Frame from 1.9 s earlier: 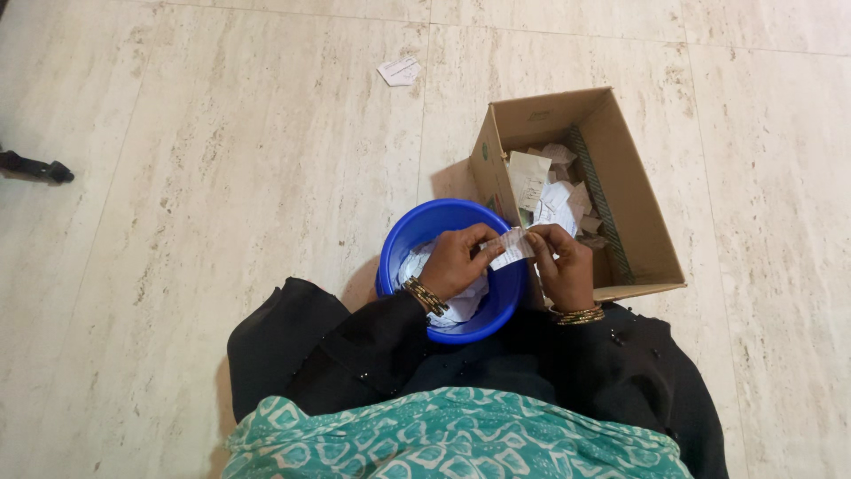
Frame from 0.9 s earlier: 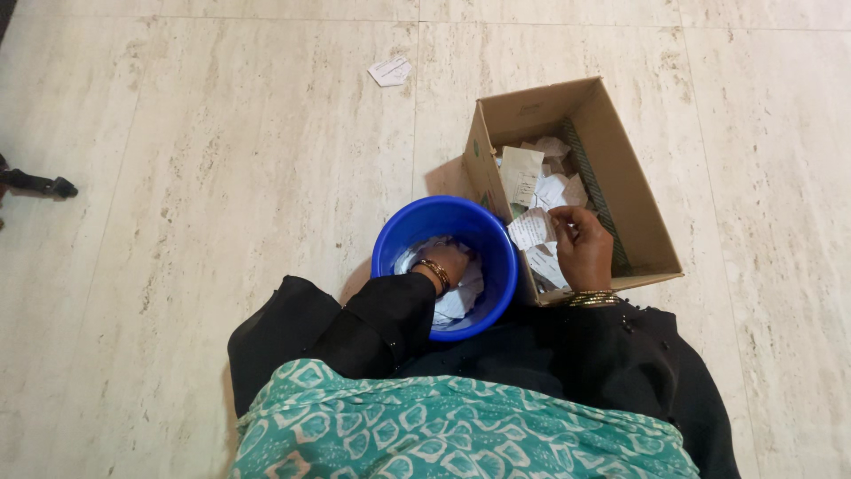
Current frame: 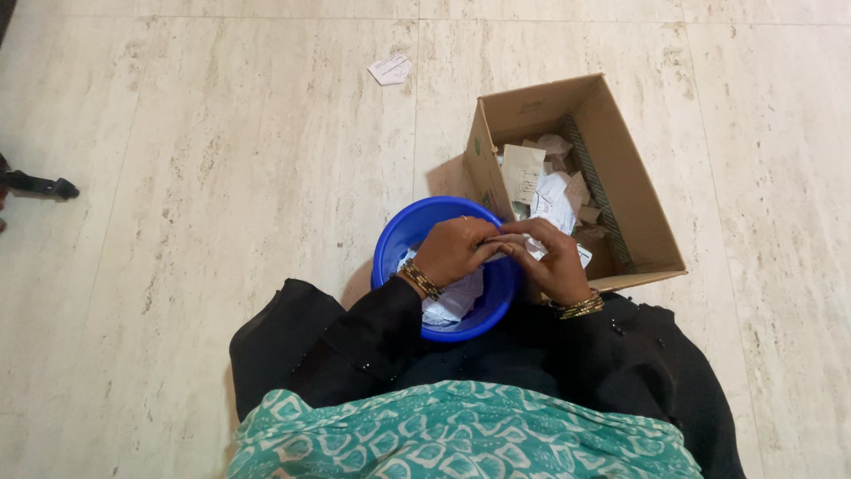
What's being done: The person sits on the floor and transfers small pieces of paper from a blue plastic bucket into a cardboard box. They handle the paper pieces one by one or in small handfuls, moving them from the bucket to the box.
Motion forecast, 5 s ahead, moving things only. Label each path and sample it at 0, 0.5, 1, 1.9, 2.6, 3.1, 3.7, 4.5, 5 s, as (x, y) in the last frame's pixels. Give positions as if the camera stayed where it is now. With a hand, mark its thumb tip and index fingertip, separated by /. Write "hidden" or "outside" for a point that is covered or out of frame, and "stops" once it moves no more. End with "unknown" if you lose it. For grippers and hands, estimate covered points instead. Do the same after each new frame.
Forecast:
white paper scrap: (505, 245) (592, 184) (534, 152) stops
small white paper scrap: hidden hidden hidden hidden hidden (493, 243) (560, 217) hidden hidden
left hand: (501, 247)/(495, 240) (449, 289)/(464, 256) (448, 269)/(449, 271) (448, 276)/(448, 277) (454, 261)/(453, 263) (487, 238)/(481, 235) (467, 281)/(470, 258) (440, 255)/(446, 251) (457, 242)/(457, 240)
right hand: (507, 249)/(508, 231) (577, 208)/(586, 199) (567, 352)/(556, 344) (483, 272)/(473, 259) (528, 387)/(557, 392) (489, 258)/(495, 221) (550, 227)/(571, 195) (539, 232)/(555, 204) (546, 219)/(555, 205)

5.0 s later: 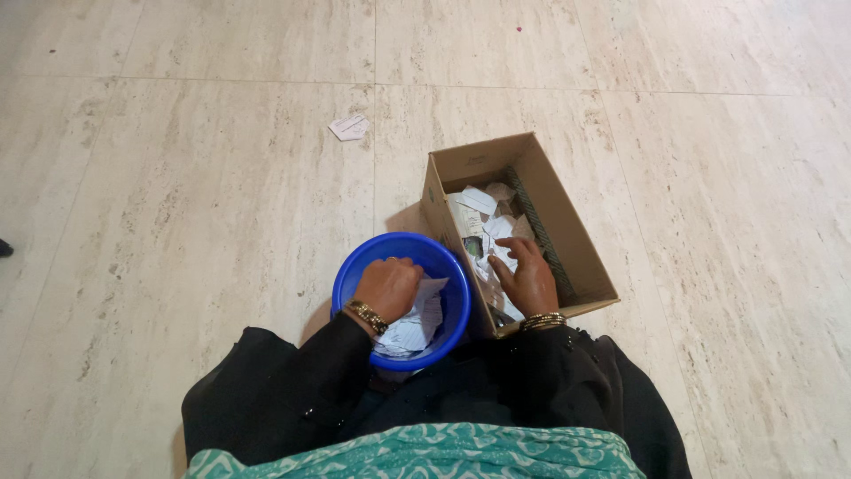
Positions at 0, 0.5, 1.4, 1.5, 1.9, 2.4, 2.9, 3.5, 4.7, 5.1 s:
beige paper scrap: (428, 289) (444, 269) (494, 213) (494, 213) (494, 213) (494, 213) (494, 213) (494, 213) hidden hidden
pale torn paper scrap: hidden hidden hidden hidden hidden hidden (438, 297) (460, 264) hidden hidden
left hand: (412, 284)/(412, 283) (430, 275)/(438, 266) (401, 336)/(410, 315) (396, 337)/(404, 317) (393, 313)/(398, 310) (400, 282)/(416, 262) (435, 298)/(452, 276) (430, 276)/(434, 252) (398, 334)/(400, 330) (395, 340)/(409, 315)
right hand: (490, 259)/(498, 246) (450, 285)/(459, 240) (490, 257)/(501, 235) (489, 257)/(500, 235) (487, 261)/(496, 240) (479, 256)/(485, 251) (439, 301)/(439, 256) (487, 255)/(491, 251) (511, 247)/(519, 234) (505, 253)/(512, 240)

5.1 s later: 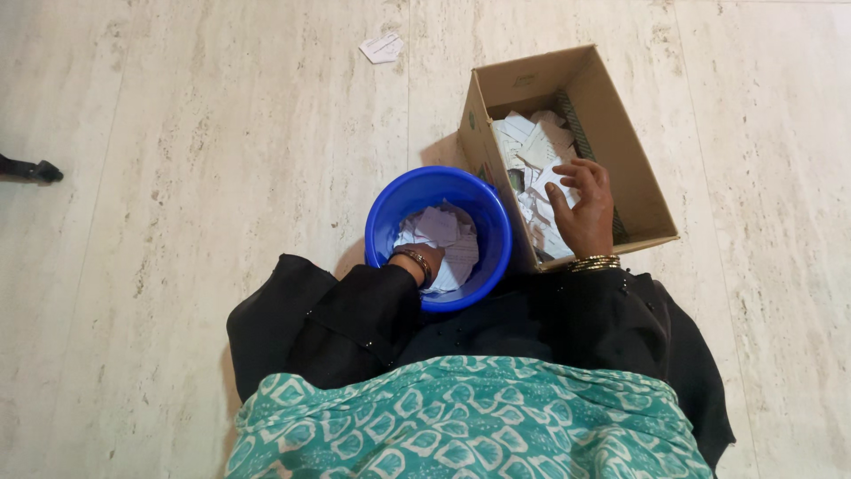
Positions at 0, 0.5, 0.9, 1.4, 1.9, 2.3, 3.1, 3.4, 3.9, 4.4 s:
paper scrap with red print: hidden hidden hidden (487, 228) (473, 221) (564, 179) (536, 184) (536, 184) (536, 184) hidden
printed off-white paper scrap: hidden hidden hidden hidden hidden (467, 205) (470, 214) (530, 178) hidden hidden
white printed paper scrap: hidden hidden hidden hidden hidden hidden hidden (469, 214) (471, 206) (552, 174)
left hand: (423, 274)/(438, 250) (435, 226)/(445, 214) (443, 225)/(443, 224) (465, 212)/(473, 202) (471, 208)/(472, 192) (458, 202)/(462, 184) (479, 230)/(480, 176) (467, 221)/(471, 179) (465, 211)/(466, 176) (452, 188)/(454, 171)
right hand: (547, 186)/(557, 173) (549, 185)/(558, 171) (542, 190)/(549, 175) (538, 187)/(545, 174) (497, 232)/(479, 200) (556, 188)/(567, 172) (490, 210)/(492, 205) (548, 184)/(555, 181) (476, 229)/(491, 215) (558, 199)/(574, 181)

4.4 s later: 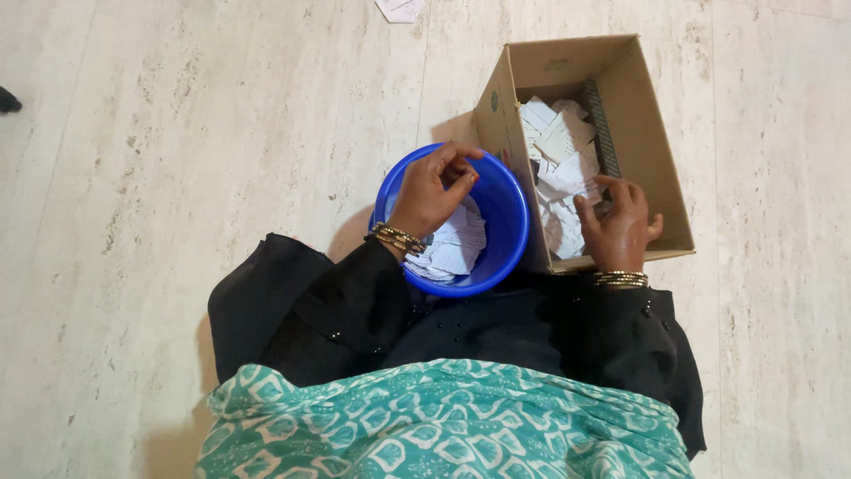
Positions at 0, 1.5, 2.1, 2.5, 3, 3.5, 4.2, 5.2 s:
ruled paper scrap: hidden (474, 191) (498, 209) (580, 181) (573, 186) hidden hidden hidden
paper scrap with dark patch: hidden hidden hidden hidden hidden (473, 217) (571, 186) hidden
left hand: (474, 177)/(478, 159) (462, 186)/(469, 170) (477, 198)/(490, 175) (472, 212)/(479, 195) (437, 246)/(453, 221) (460, 210)/(471, 191) (484, 208)/(486, 187) (489, 201)/(480, 194)
right hand: (578, 200)/(596, 183) (546, 204)/(556, 190) (513, 215)/(520, 201) (601, 183)/(605, 183) (591, 192)/(602, 177) (572, 193)/(583, 182) (602, 188)/(608, 189) (542, 204)/(553, 194)

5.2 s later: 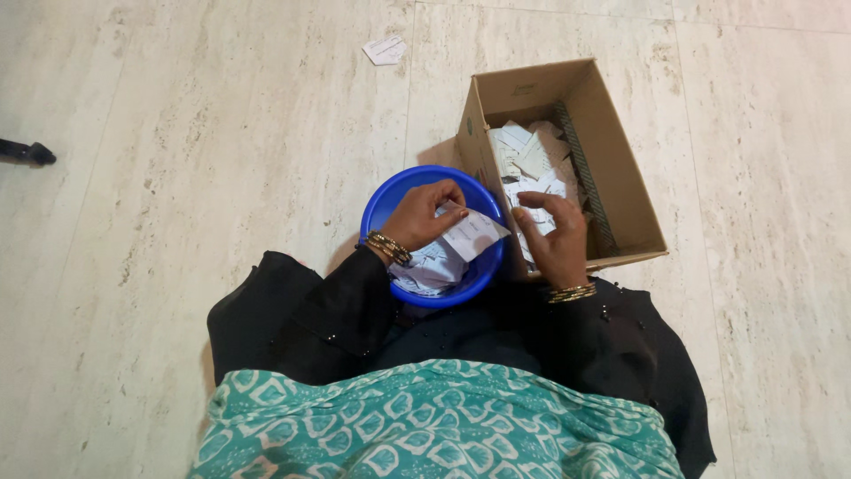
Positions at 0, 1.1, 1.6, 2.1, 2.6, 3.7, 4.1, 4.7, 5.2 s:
angular paper scrap with writing: (473, 233) (547, 224) (550, 197) (532, 198) hidden hidden hidden hidden hidden
small white paper scrap: hidden hidden hidden (466, 212) (480, 230) hidden hidden hidden hidden
left hand: (466, 212)/(458, 206) (440, 235)/(447, 225) (439, 224)/(437, 228) (470, 215)/(468, 214) (485, 236)/(474, 228) (432, 262)/(438, 249) (447, 235)/(448, 236) (479, 199)/(487, 182) (485, 200)/(489, 176)
right hand: (515, 211)/(524, 201) (577, 198)/(580, 193) (576, 204)/(587, 185) (547, 203)/(555, 193) (487, 230)/(488, 223) (535, 200)/(541, 190) (523, 203)/(525, 194) (491, 221)/(496, 200) (488, 213)/(491, 195)

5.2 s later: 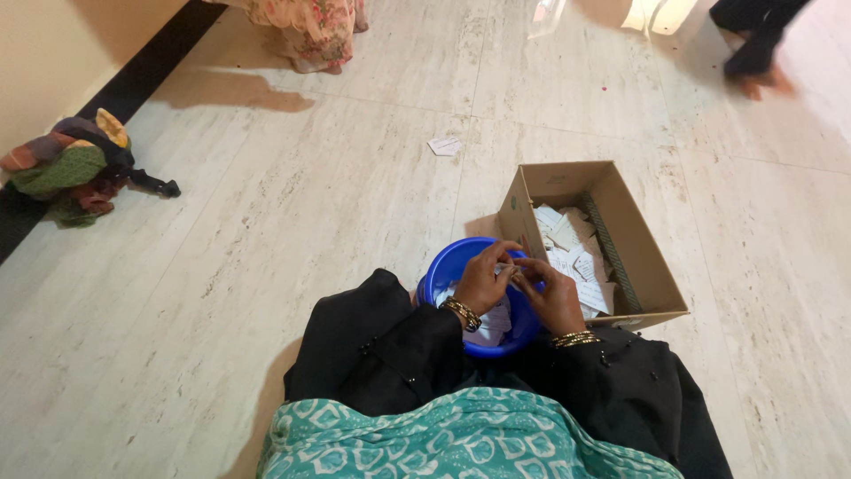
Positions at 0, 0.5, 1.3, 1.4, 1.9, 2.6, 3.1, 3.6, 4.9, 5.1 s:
small white paper scrap: (508, 271) (569, 253) hidden hidden hidden hidden hidden hidden hidden hidden
striped paper scrap: hidden hidden hidden hidden (520, 285) (518, 283) (557, 274) hidden hidden hidden
left hand: (513, 266)/(518, 246) (505, 280)/(513, 268) (474, 342)/(476, 335) (476, 342)/(477, 335) (506, 284)/(508, 269) (524, 296)/(520, 287) (513, 267)/(510, 265) (507, 296)/(502, 281) (498, 274)/(494, 274) (484, 318)/(489, 301)
right hand: (515, 277)/(519, 262) (583, 257)/(582, 251) (570, 272)/(581, 263) (569, 272)/(580, 263) (519, 289)/(519, 260) (528, 276)/(526, 267) (578, 262)/(573, 253) (544, 272)/(546, 264) (585, 261)/(586, 251) (580, 268)/(585, 255)

